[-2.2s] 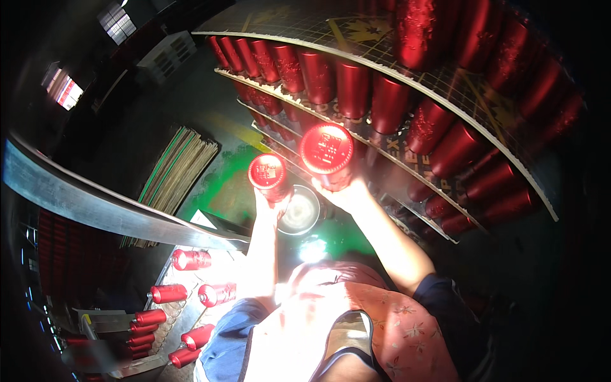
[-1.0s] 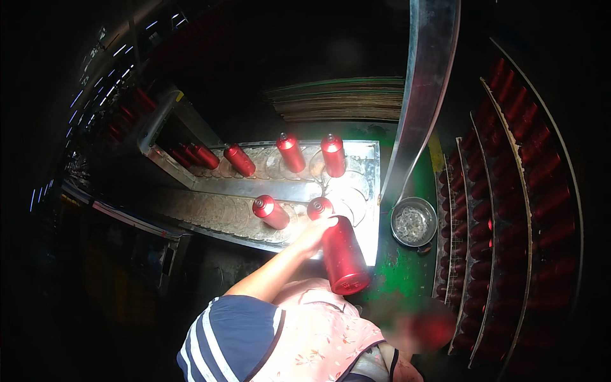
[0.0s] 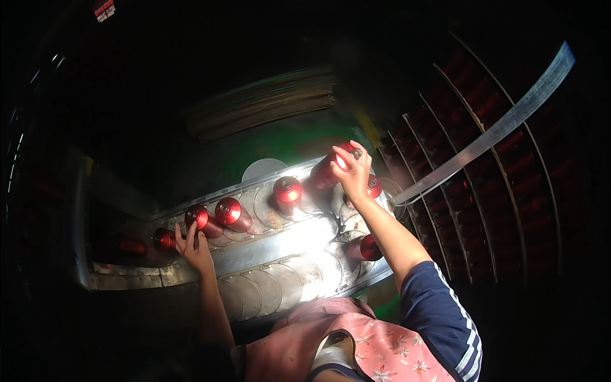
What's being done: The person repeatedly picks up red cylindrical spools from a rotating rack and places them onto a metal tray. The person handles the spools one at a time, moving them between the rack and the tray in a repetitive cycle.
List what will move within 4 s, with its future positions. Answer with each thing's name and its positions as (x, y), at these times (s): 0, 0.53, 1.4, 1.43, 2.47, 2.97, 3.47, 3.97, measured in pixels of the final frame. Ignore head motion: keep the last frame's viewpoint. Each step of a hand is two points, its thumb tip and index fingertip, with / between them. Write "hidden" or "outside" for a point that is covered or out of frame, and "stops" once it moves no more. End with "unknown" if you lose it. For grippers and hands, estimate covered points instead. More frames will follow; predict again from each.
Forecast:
red cylindrical bottle: (334, 166) (362, 199) hidden hidden hidden hidden hidden hidden
red cylindrical bottle: hidden hidden (557, 165) (557, 164) (439, 164) (420, 151) (419, 234) (290, 199)
red cylindrical bottle: hidden hidden (575, 235) (574, 234) (486, 178) (461, 165) (462, 245) (424, 241)
left hand: (201, 235)/(195, 224) (380, 239)/(388, 237) (563, 159)/(568, 150) (563, 161)/(569, 152) (437, 161)/(443, 167) (420, 151)/(430, 155) (409, 212)/(402, 208) (292, 186)/(280, 172)
right hand: (335, 166)/(336, 150) (432, 223)/(434, 211) (580, 222)/(584, 218) (580, 224)/(584, 220) (493, 175)/(485, 170) (461, 167)/(454, 160) (457, 234)/(449, 234) (427, 218)/(414, 217)

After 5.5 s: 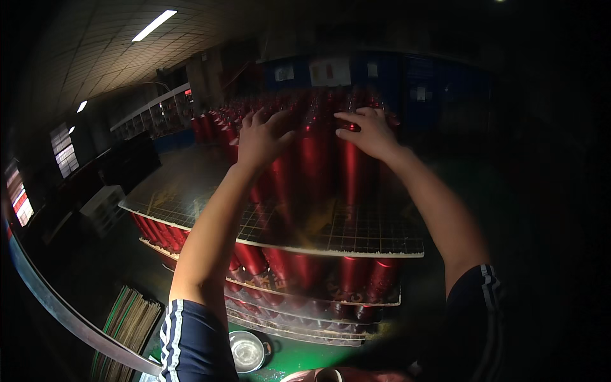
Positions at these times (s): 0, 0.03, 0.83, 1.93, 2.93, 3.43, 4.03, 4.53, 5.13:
red cylindrical bottle: (281, 160) (281, 160) (205, 233) (183, 319) outside hidden hidden hidden hidden
red cylindrical bottle: (358, 162) (356, 162) (296, 247) (203, 303) outside outside hidden hidden hidden
left hand: (285, 127)/(281, 111) (288, 128)/(283, 115) (177, 231)/(168, 213) (193, 304)/(211, 307) outside unknown
right hand: (340, 135)/(339, 115) (339, 136)/(338, 117) (366, 220)/(359, 193) (223, 294)/(206, 297) outside outside unknown

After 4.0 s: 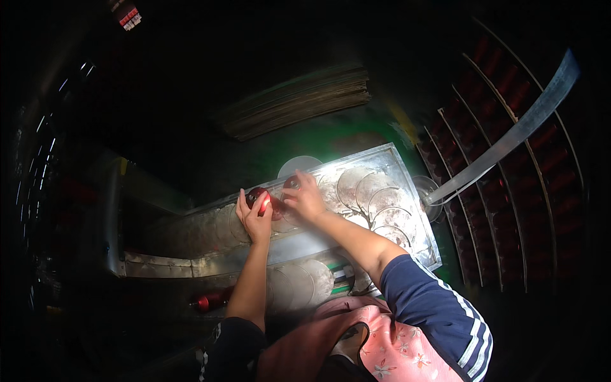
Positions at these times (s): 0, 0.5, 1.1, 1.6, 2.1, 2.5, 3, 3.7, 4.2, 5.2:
red cylindrical bottle: (263, 202) (294, 245) hidden hidden hidden hidden hidden hidden hidden hidden
red cylindrical bottle: (294, 188) (319, 230) hidden hidden hidden hidden hidden hidden hidden hidden
red cylindrical bottle: hidden hidden hidden hidden hidden (510, 159) (449, 136) (459, 227) (238, 215) hidden
red cylindrical bottle: hidden hidden hidden hidden hidden (539, 204) (493, 152) (495, 262) (466, 255) hidden
left hand: (269, 206)/(266, 195) (432, 249)/(438, 248) unknown
right hand: (291, 202)/(286, 193) (474, 283)/(475, 277) unknown

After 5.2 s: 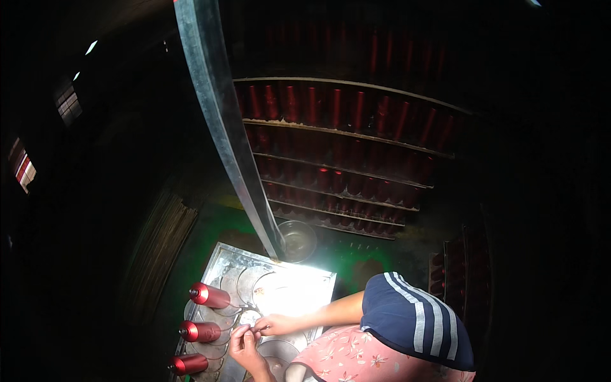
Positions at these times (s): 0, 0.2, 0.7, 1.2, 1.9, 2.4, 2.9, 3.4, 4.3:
red cylindrical bottle: (374, 46) (374, 46) (374, 46) (373, 55) (366, 61) (294, 160) (255, 185) (314, 230) (192, 374)
red cylindrical bottle: (436, 56) (436, 56) (436, 56) (430, 62) (450, 74) (349, 139) (295, 153) (366, 195) (226, 345)
left hand: (247, 335)/(247, 330) (316, 272)/(318, 267) (367, 47)/(366, 37) (384, 45)/(381, 33) (362, 54)/(352, 39) (283, 162)/(283, 163) (257, 186)/(270, 179) (281, 232)/(288, 226) (189, 370)/(178, 369)
right hand: (263, 337)/(252, 336) (357, 266)/(350, 262) (460, 134)/(458, 127) (427, 48)/(426, 40) (463, 66)/(463, 55) (376, 113)/(360, 114) (301, 151)/(288, 157) (354, 191)/(343, 193) (224, 329)/(212, 317)

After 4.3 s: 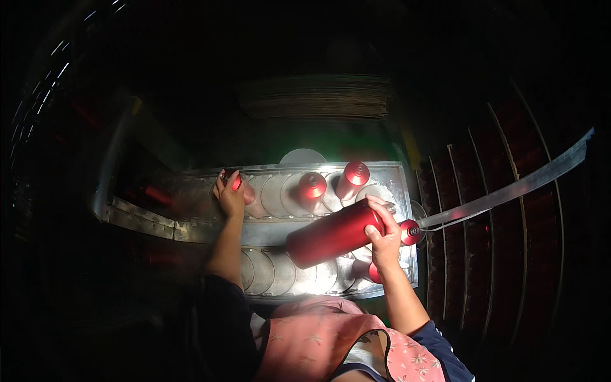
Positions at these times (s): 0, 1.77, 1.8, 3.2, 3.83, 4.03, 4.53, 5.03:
red cylindrical bottle: hidden hidden hidden (574, 242) (486, 175) (478, 153) (467, 171) (458, 252)
red cylindrical bottle: hidden hidden hidden hidden (528, 215) (508, 200) (501, 194) (473, 278)

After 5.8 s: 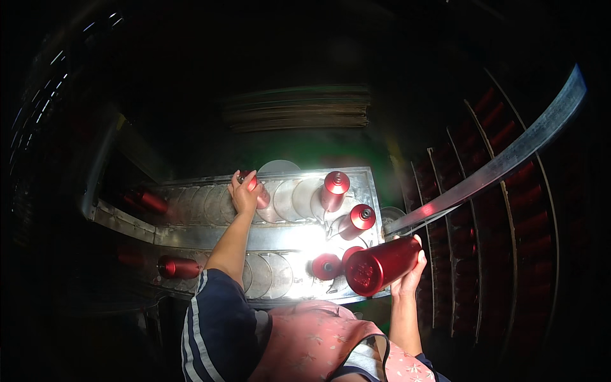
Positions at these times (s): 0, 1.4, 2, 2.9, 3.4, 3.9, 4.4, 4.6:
red cylindrical bottle: hidden hidden hidden (581, 229) hidden (496, 200) (464, 178) (457, 178)
red cylindrical bottle: hidden hidden hidden hidden hidden (538, 211) (484, 188) (479, 197)
left hand: (259, 186)/(255, 173) (578, 216)/(583, 212) unknown
right hand: (424, 250)/(411, 235) (510, 353)/(516, 348) unknown

